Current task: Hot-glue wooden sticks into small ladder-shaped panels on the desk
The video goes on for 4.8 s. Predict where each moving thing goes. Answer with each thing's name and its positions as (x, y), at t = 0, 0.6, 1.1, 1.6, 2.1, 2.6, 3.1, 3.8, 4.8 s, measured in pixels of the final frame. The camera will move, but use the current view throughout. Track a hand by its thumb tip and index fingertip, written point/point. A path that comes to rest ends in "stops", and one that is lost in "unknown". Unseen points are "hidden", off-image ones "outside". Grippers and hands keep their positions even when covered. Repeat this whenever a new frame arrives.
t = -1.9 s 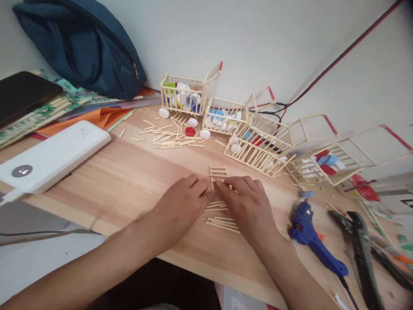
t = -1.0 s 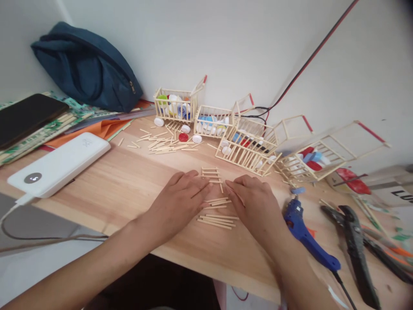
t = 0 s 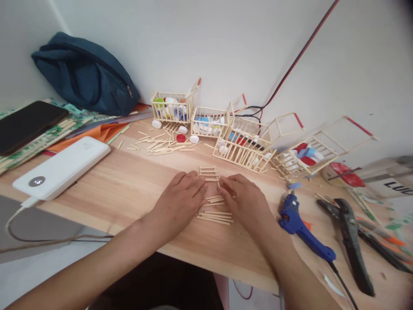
short wooden stick: hidden hidden hidden hidden hidden hidden (204, 178) hidden (209, 186)
left hand: (206, 198)/(207, 188) (202, 198)/(207, 188) (201, 199)/(207, 186) (199, 199)/(206, 186) (158, 154)/(166, 153) (190, 147)/(194, 150) (200, 179)/(201, 182) (206, 180)/(206, 187) (192, 179)/(201, 182)
right hand: (220, 188)/(218, 181) (209, 194)/(210, 172) (203, 194)/(203, 172) (205, 196)/(205, 172) (217, 183)/(211, 163) (240, 173)/(229, 159) (245, 169)/(233, 157) (244, 169)/(231, 159) (217, 184)/(213, 183)

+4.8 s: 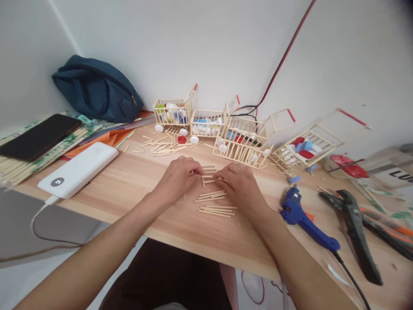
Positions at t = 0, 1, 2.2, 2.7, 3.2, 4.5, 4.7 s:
blue hot glue gun: (299, 216) (299, 216) (300, 211) (374, 214) (269, 171) (256, 187) (255, 187)
left hand: (194, 176)/(202, 179) (193, 176)/(201, 179) (215, 184)/(211, 189) (202, 171)/(204, 175) (197, 167)/(198, 172) (205, 180)/(203, 187) (205, 180)/(203, 187)
right hand: (217, 180)/(213, 179) (214, 181)/(214, 183) (302, 224)/(306, 216) (348, 205)/(329, 194) (262, 173)/(253, 179) (251, 190)/(252, 208) (251, 190)/(252, 208)

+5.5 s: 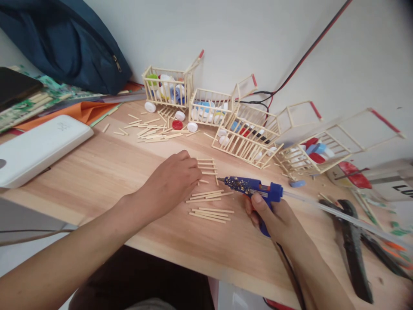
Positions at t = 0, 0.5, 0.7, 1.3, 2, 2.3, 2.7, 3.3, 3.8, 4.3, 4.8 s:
blue hot glue gun: (257, 192) (257, 192) (257, 192) (257, 192) (258, 192) (258, 192) (273, 193) (298, 215) (259, 192) stops
right hand: (251, 196)/(250, 213) (251, 197)/(253, 216) (250, 197)/(255, 217) (250, 197)/(256, 217) (249, 198)/(255, 217) (249, 199)/(256, 217) (266, 201)/(259, 212) (300, 217)/(278, 229) (260, 192)/(250, 212) (255, 191)/(253, 216) (255, 193)/(255, 219)

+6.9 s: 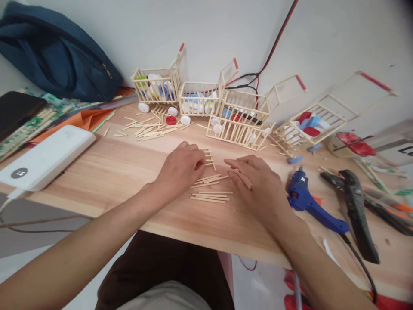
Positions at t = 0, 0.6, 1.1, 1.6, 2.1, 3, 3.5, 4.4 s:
left hand: (200, 163)/(201, 170) (201, 164)/(200, 170) (201, 164)/(199, 170) (201, 163)/(200, 170) (202, 163)/(200, 170) (189, 154)/(193, 156) (192, 166)/(193, 169) (191, 165)/(193, 171)
right hand: (232, 172)/(225, 163) (227, 177)/(218, 167) (223, 179)/(215, 167) (219, 180)/(212, 168) (215, 181)/(211, 167) (215, 182)/(213, 164) (214, 182)/(211, 166) (220, 179)/(216, 160)

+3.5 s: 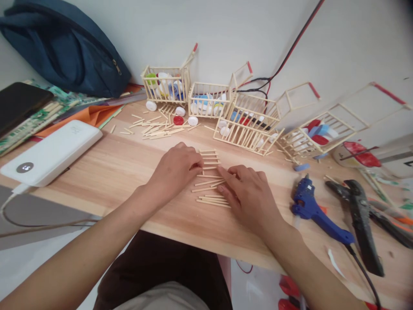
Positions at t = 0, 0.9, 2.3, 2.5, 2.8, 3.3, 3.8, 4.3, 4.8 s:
blue hot glue gun: (312, 209) (312, 209) (312, 209) (310, 211) (308, 206) (298, 184) (278, 144) (250, 156) (250, 157)
left hand: (200, 168)/(201, 171) (199, 167)/(200, 173) (191, 161)/(195, 167) (189, 159)/(192, 167) (176, 102)/(187, 106) (219, 140)/(224, 148) (195, 167)/(198, 171) (198, 166)/(201, 172) (199, 167)/(201, 172)
right hand: (221, 185)/(218, 169) (228, 183)/(224, 163) (330, 213)/(326, 203) (326, 227)/(322, 213) (319, 221)/(317, 213) unknown

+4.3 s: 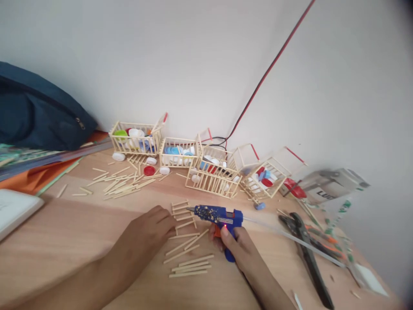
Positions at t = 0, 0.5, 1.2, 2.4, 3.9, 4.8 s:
blue hot glue gun: (221, 220) (221, 222) (221, 224) (210, 231) stops
right hand: (224, 229)/(216, 239) (221, 229)/(213, 239) (219, 230)/(211, 238) (214, 239)/(219, 256) (211, 238)/(215, 250) (211, 238)/(218, 253)

